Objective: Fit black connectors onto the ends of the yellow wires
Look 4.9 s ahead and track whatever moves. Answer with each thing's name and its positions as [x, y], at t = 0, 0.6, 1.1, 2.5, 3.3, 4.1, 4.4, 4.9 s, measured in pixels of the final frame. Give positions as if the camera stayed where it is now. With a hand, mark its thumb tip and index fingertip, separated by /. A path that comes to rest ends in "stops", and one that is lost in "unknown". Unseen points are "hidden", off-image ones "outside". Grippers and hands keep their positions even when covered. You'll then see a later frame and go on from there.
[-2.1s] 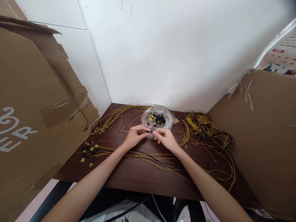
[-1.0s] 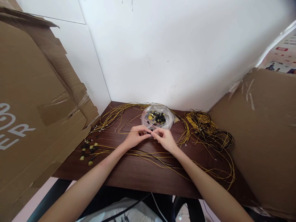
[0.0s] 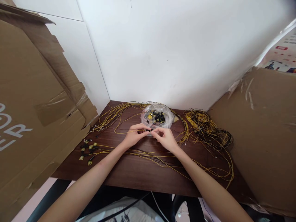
left hand: [150, 132]/[151, 130] [151, 132]/[153, 132] [151, 130]/[152, 135] [148, 125]/[149, 134] [150, 128]/[151, 134] stops
right hand: [152, 132]/[151, 135] [152, 133]/[151, 136] [150, 135]/[150, 130] [153, 133]/[152, 132] [153, 133]/[153, 132] [153, 133]/[152, 132] [153, 133]/[153, 133] [154, 132]/[152, 129]

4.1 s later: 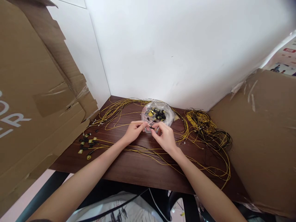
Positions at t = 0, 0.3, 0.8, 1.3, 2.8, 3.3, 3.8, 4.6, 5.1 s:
small black connector sleeve: [152, 128] [152, 128] [153, 127] [153, 127] [151, 128] [151, 128] [151, 128] [145, 120] [145, 120]
yellow and black wire pair: [125, 126] [125, 127] [126, 128] [127, 131] [128, 134] [128, 133] [129, 134] [126, 126] [126, 126]
left hand: [148, 122]/[149, 130] [151, 126]/[150, 132] [150, 124]/[150, 132] [151, 126]/[151, 130] [150, 125]/[149, 134] [150, 126]/[150, 133] [151, 127]/[149, 134] [143, 118]/[144, 123] [143, 118]/[143, 124]
right hand: [153, 130]/[152, 129] [153, 130]/[153, 130] [154, 129]/[152, 126] [155, 129]/[153, 127] [153, 131]/[152, 130] [154, 130]/[152, 130] [154, 131]/[151, 130] [163, 130]/[161, 127] [165, 128]/[164, 125]

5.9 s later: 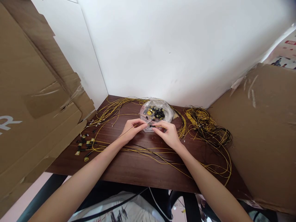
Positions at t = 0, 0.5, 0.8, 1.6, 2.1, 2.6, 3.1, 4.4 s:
small black connector sleeve: [151, 126] [151, 125] [150, 125] [150, 125] [145, 121] [142, 117] [149, 124] [149, 126]
yellow and black wire pair: [127, 131] [127, 130] [126, 129] [125, 128] [123, 123] [122, 121] [126, 125] [129, 130]
left hand: [148, 125]/[148, 126] [148, 126]/[147, 127] [147, 124]/[145, 126] [146, 123]/[145, 124] [140, 116]/[139, 120] [136, 113]/[134, 117] [145, 119]/[142, 122] [149, 128]/[150, 127]
right hand: [153, 129]/[151, 126] [153, 128]/[152, 127] [153, 128]/[151, 126] [153, 129]/[152, 126] [158, 126]/[158, 129] [163, 123]/[163, 124] [157, 127]/[154, 126] [151, 127]/[151, 130]

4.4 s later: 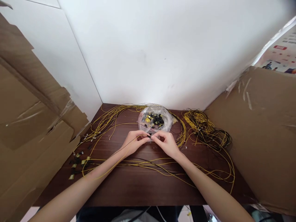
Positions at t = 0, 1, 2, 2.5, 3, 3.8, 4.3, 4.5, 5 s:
small black connector sleeve: [149, 136] [145, 131] [147, 129] [147, 131] [147, 132] [148, 130] [147, 128] [148, 129] [150, 129]
yellow and black wire pair: [129, 143] [133, 146] [131, 137] [125, 145] [122, 151] [125, 145] [125, 143] [126, 145] [128, 144]
left hand: [150, 139]/[151, 137] [146, 133]/[147, 132] [146, 129]/[147, 131] [146, 131]/[147, 133] [147, 132]/[149, 133] [146, 130]/[148, 131] [145, 129]/[148, 130] [146, 130]/[149, 131] [147, 131]/[151, 127]
right hand: [152, 137]/[152, 141] [147, 132]/[145, 136] [147, 130]/[146, 134] [147, 131]/[147, 136] [198, 167]/[197, 166] [152, 131]/[150, 131] [146, 132]/[146, 127] [147, 132]/[146, 129] [149, 131]/[149, 127]

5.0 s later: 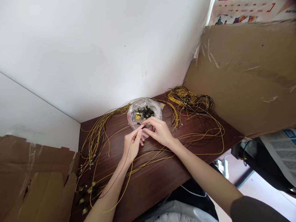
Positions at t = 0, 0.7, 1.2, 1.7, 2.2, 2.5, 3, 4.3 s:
yellow and black wire pair: [130, 152] [129, 152] [128, 153] [127, 153] [124, 152] [123, 151] [119, 150] [116, 150]
left hand: [142, 130]/[144, 124] [141, 129]/[143, 125] [141, 129]/[144, 128] [141, 130]/[145, 132] [138, 128]/[142, 129] [140, 129]/[143, 129] [138, 128]/[140, 127] [137, 128]/[139, 128]
right hand: [144, 129]/[142, 125] [144, 129]/[142, 128] [144, 131]/[143, 129] [144, 130]/[142, 129] [144, 129]/[143, 127] [144, 130]/[142, 129] [143, 131]/[141, 129] [143, 132]/[141, 131]

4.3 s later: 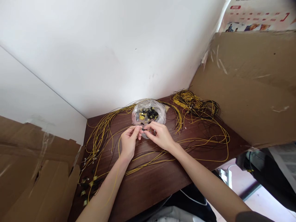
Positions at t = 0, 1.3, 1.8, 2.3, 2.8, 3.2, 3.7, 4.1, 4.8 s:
yellow and black wire pair: [119, 147] [114, 144] [117, 147] [111, 133] stops

